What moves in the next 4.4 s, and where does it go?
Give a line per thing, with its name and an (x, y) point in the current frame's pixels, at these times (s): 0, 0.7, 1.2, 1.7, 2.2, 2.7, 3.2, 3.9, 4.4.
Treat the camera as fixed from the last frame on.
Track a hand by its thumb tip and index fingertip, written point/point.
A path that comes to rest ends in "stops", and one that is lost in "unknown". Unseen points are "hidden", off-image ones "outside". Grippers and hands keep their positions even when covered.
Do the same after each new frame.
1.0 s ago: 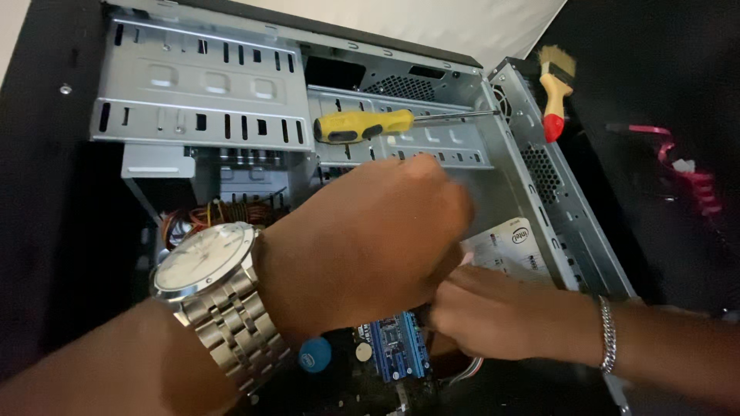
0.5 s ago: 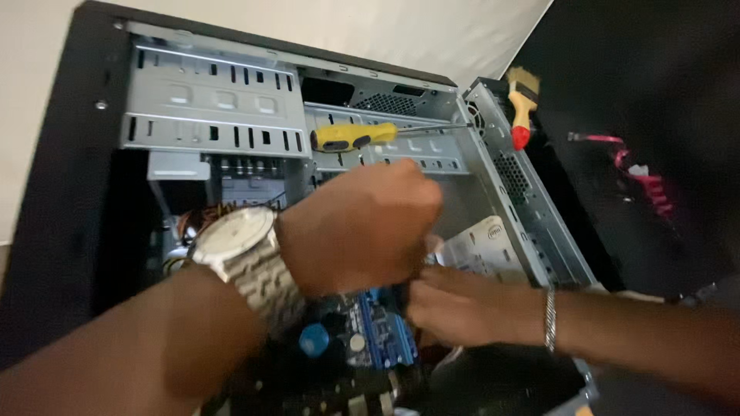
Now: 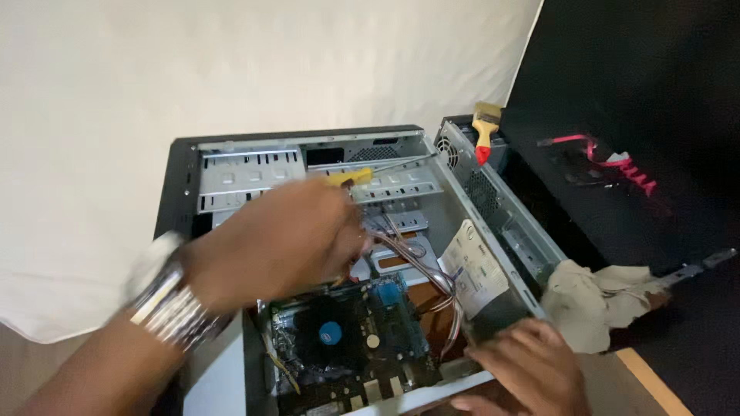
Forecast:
open computer case with blue-trimmed motherboard: (341, 272) (346, 232) (340, 230) (318, 231) (325, 234) (333, 228) (305, 231) (308, 228) (317, 227)
wooden paintbrush with red tip: (484, 131) (484, 131) (484, 131) (484, 131) (475, 121) (281, 275) (261, 221) (230, 198) (263, 205)
bundle of thin multicolored wires: (422, 268) (388, 202) stops
left hand: (356, 257)/(342, 272) (341, 328)/(338, 304) (199, 344)/(205, 298) (231, 346)/(234, 301) (248, 384)/(239, 340) (228, 317)/(243, 269) (223, 322)/(172, 259) (222, 317)/(179, 259) (231, 322)/(178, 254)
right hand: (457, 391)/(466, 355) (433, 263)/(445, 240) (436, 253)/(442, 235) (461, 273)/(451, 241) (478, 149)/(464, 150) (278, 306)/(259, 290) (259, 230)/(249, 225) (230, 205)/(213, 199) (255, 226)/(253, 222)

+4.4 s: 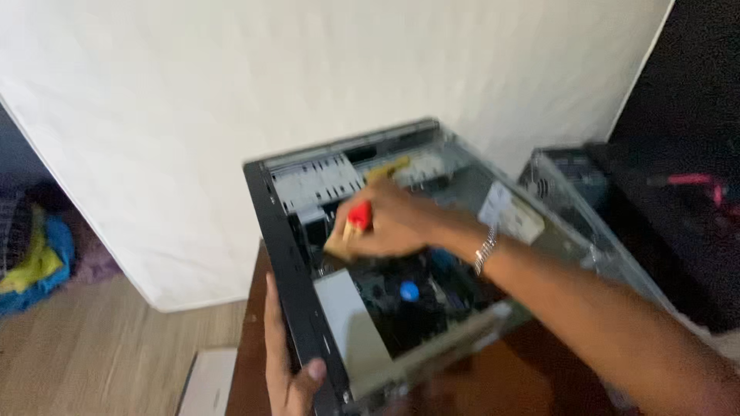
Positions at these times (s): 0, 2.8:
open computer case with blue-trimmed motherboard: (405, 260) (386, 246)
left hand: (324, 361)/(272, 279) (304, 348)/(333, 343)
right hand: (340, 252)/(338, 248) outside

